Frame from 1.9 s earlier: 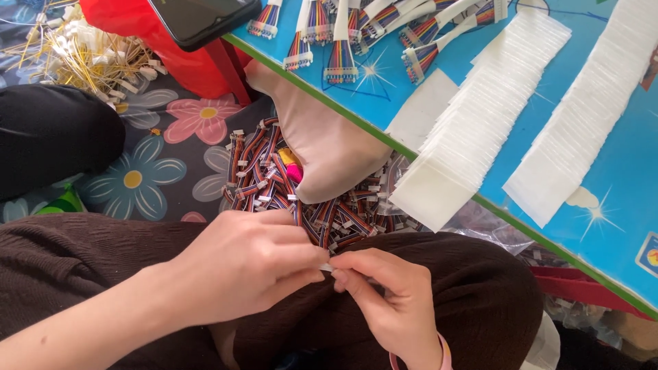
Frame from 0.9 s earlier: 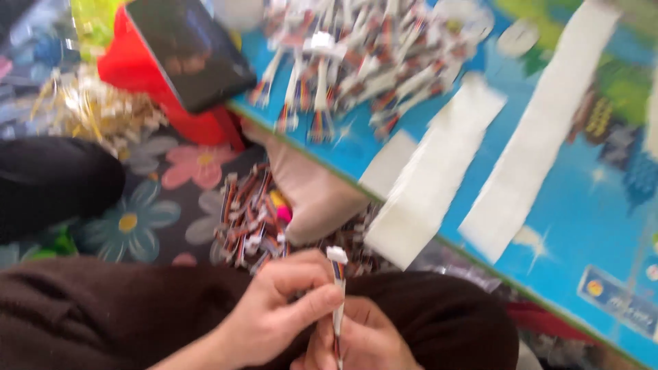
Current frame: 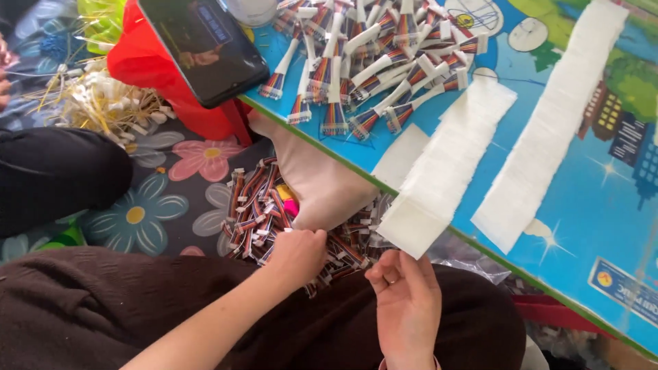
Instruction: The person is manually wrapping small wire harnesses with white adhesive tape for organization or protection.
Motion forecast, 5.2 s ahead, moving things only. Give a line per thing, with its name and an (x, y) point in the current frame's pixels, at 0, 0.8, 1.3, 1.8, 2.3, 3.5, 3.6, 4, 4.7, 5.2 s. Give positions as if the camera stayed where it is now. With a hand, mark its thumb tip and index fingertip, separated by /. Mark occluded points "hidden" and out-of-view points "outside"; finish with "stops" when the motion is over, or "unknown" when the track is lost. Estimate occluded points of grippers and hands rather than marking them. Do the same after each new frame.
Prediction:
multicolored wire harness: hidden (349, 270) (338, 301) (445, 271) (455, 267) (457, 264) (455, 263) (463, 263) (418, 277) (366, 262)
white tape piece: hidden hidden hidden hidden hidden hidden hidden (443, 211) (370, 269) (356, 276)
left hand: (318, 245)/(311, 247) (328, 303)/(321, 300) (337, 304)/(350, 307) (400, 216)/(416, 197) (418, 210)/(426, 202) (422, 207)/(425, 196) (421, 201)/(425, 192) (430, 215)/(439, 207) (364, 273)/(381, 188) (364, 277)/(350, 282)
right hand: (406, 258)/(398, 247) (336, 280)/(327, 266) (339, 310)/(317, 295) (437, 274)/(414, 279) (450, 270)/(435, 279) (447, 269)/(439, 282) (449, 270)/(436, 281) (457, 268)/(444, 279) (420, 281)/(406, 293) (362, 285)/(354, 261)

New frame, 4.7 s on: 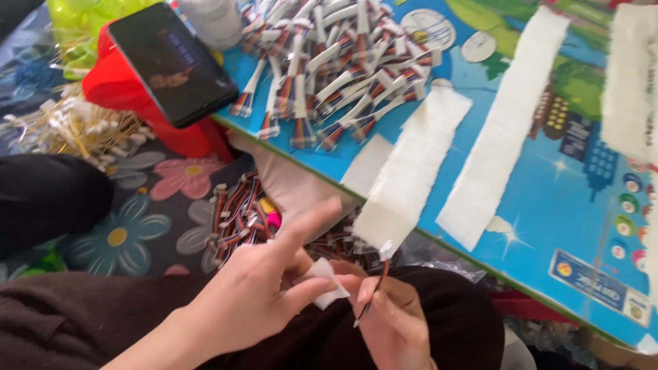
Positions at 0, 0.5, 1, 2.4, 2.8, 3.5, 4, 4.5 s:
multicolored wire harness: (375, 288) (327, 276) (321, 275) (297, 312) (302, 306) (289, 314) (293, 320) (298, 314)
white tape piece: (326, 284) (318, 291) (310, 280) (297, 312) (302, 306) (288, 314) (295, 320) (303, 316)
left hand: (322, 288)/(332, 203) (321, 293)/(308, 299) (316, 286)/(301, 289) (285, 330)/(285, 320) (280, 313)/(270, 311) (278, 315)/(265, 315) (289, 320)/(269, 324) (296, 332)/(298, 316)
right hand: (378, 292)/(364, 305) (326, 299)/(318, 276) (330, 303)/(311, 280) (314, 319)/(314, 311) (305, 320)/(304, 305) (299, 322)/(294, 312) (297, 330)/(287, 315) (309, 329)/(302, 306)

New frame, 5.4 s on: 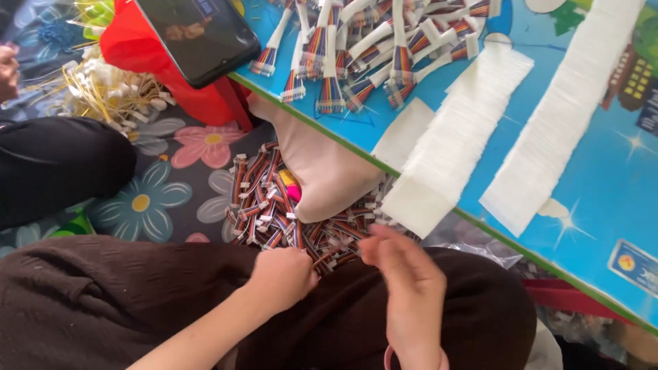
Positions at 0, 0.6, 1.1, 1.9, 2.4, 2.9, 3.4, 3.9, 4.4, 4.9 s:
multicolored wire harness: hidden (334, 266) (325, 281) (368, 254) (368, 255) (370, 252) (372, 254) (377, 252) (387, 253) (353, 255)
white tape piece: hidden hidden hidden hidden hidden hidden (428, 166) (416, 291) (335, 252) (342, 268)
left hand: (308, 272)/(294, 274) (312, 265)/(329, 219) (316, 250)/(333, 225) (388, 195)/(397, 183) (418, 173)/(426, 169) (420, 180)/(414, 167) (422, 182)/(436, 162) (400, 322)/(388, 313) (344, 271)/(344, 226) (349, 268)/(346, 277)
right hand: (385, 248)/(374, 231) (340, 273)/(328, 259) (327, 289)/(306, 291) (372, 264)/(353, 267) (372, 266)/(353, 270) (373, 265)/(354, 266) (375, 261)/(357, 263) (379, 259)/(365, 258) (392, 263)/(377, 266) (358, 273)/(346, 255)

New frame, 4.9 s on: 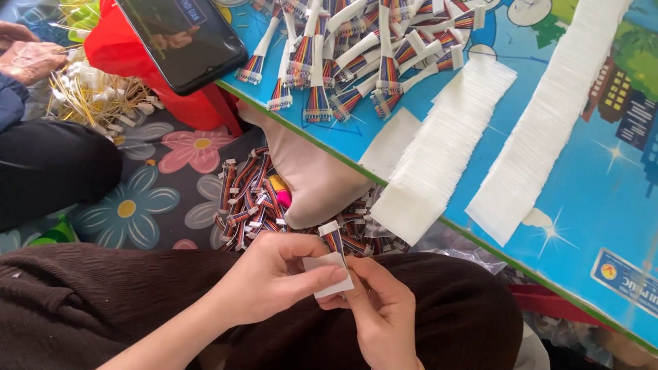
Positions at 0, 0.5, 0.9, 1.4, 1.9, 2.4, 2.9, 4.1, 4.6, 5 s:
multicolored wire harness: (339, 262) (335, 256) (321, 277) (316, 287) (317, 287) (302, 289) (305, 298) (309, 291) (308, 149) (307, 34)
white tape piece: (328, 274) (323, 263) (312, 272) (311, 275) (314, 286) (300, 287) (304, 298) (310, 293) hidden hidden
left hand: (334, 276)/(331, 284) (334, 269)/(328, 275) (272, 208)/(301, 301) (299, 293)/(287, 301) (287, 297)/(293, 289) (284, 291)/(289, 287) (295, 299)/(284, 294) (319, 301)/(321, 302) (376, 47)/(375, 81) (280, 253)/(296, 254)
right hand: (343, 280)/(333, 262) (344, 279)/(340, 266) (329, 290)/(333, 284) (318, 301)/(329, 297) (325, 297)/(319, 286) (318, 305)/(310, 289) (315, 311)/(311, 298) (321, 315)/(317, 309) (364, 266)/(352, 252) (390, 253)/(376, 241)

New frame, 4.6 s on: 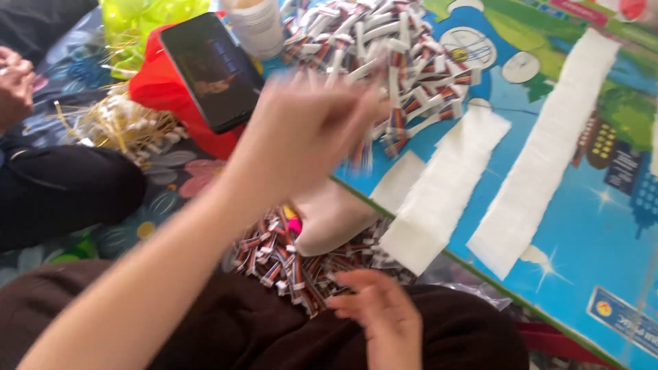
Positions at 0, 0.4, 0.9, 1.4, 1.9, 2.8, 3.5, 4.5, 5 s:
multicolored wire harness: (316, 182) (316, 83) stops
multicolored wire harness: hidden hidden (318, 301) (328, 316) (352, 285) (350, 286) (351, 286) (473, 304) (375, 301)
white tape piece: hidden hidden hidden hidden hidden hidden hidden (426, 264) (335, 298)
left hand: (379, 104)/(378, 128) (287, 277)/(302, 279) (324, 280)/(330, 270) (325, 323)/(332, 318) (398, 210)/(405, 204) (411, 208)/(396, 203) (407, 204)/(398, 197) (410, 305)/(407, 296) (330, 298)/(339, 237)
right hand: (368, 291)/(356, 277) (392, 279)/(379, 268) (331, 297)/(314, 286) (335, 326)/(324, 328) (356, 293)/(344, 292) (354, 294)/(342, 292) (355, 292)/(346, 292) (480, 324)/(463, 315) (386, 311)/(370, 314)

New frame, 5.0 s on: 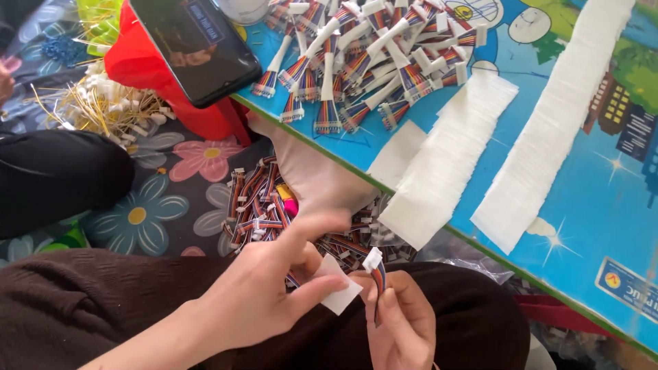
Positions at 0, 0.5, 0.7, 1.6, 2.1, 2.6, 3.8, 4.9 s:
multicolored wire harness: (378, 286) (382, 266) (357, 267) (338, 275) (332, 294) (328, 296) (323, 302) (366, 33)
white tape piece: (336, 285) (335, 266) (357, 289) (339, 277) (329, 281) (326, 299) (322, 304) hidden
left hand: (332, 285)/(340, 221) (315, 266)/(325, 263) (353, 295)/(350, 294) (344, 247)/(344, 247) (319, 300)/(327, 303) (323, 312)/(314, 310) (314, 305)/(305, 294) (306, 232)/(312, 233)
right hand: (390, 296)/(373, 299) (393, 272)/(375, 268) (359, 293)/(358, 265) (346, 302)/(349, 290) (331, 311)/(339, 306) (335, 312)/(336, 303) (329, 314)/(323, 309) (391, 266)/(377, 254)

